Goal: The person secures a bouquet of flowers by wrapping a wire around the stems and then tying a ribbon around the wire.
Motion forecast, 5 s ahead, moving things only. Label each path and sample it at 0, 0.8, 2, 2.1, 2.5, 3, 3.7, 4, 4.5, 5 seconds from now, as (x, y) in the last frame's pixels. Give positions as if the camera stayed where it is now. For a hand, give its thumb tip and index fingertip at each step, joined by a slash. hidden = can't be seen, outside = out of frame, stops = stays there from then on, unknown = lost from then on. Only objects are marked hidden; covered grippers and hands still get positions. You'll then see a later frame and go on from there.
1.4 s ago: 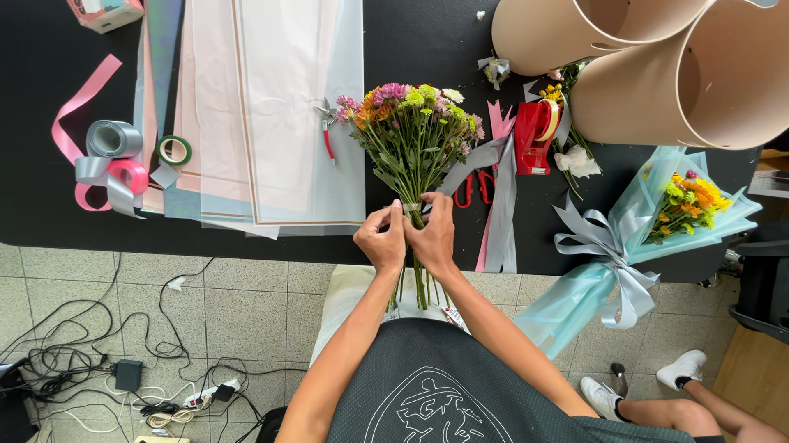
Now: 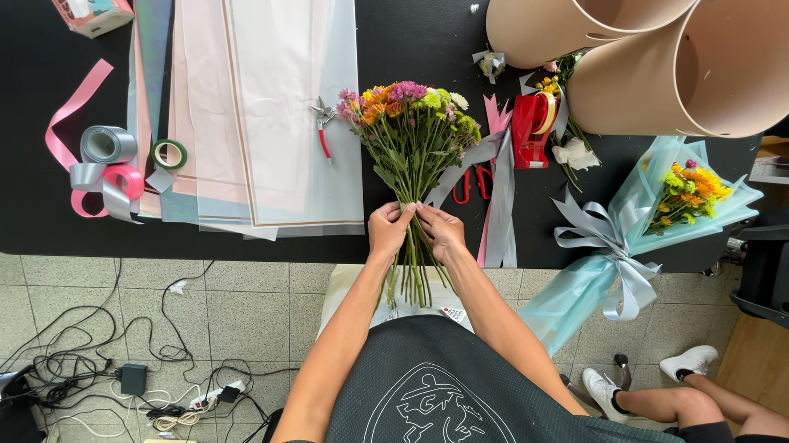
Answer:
unwrapped bouquet of mixed flowers: (409, 158) (407, 156) (460, 55) (481, 39) (567, 25) (461, 51) (347, 36) (386, 60) (438, 134) (441, 151)
left hand: (420, 203)/(413, 200) (402, 202)/(398, 204) (415, 173)/(401, 166) (420, 168)/(403, 160) (358, 266)/(348, 268) (355, 292)/(354, 300) (295, 287)/(299, 297) (286, 292)/(290, 298) (298, 315)/(303, 317) (325, 326)/(328, 325)
right hand: (415, 204)/(422, 206) (408, 196)/(404, 201) (379, 130)/(406, 150) (400, 114)/(413, 126) (430, 105)/(448, 124) (489, 115)/(515, 137) (336, 86)/(375, 124) (365, 131)/(392, 164) (418, 172)/(430, 181) (421, 192)/(465, 184)

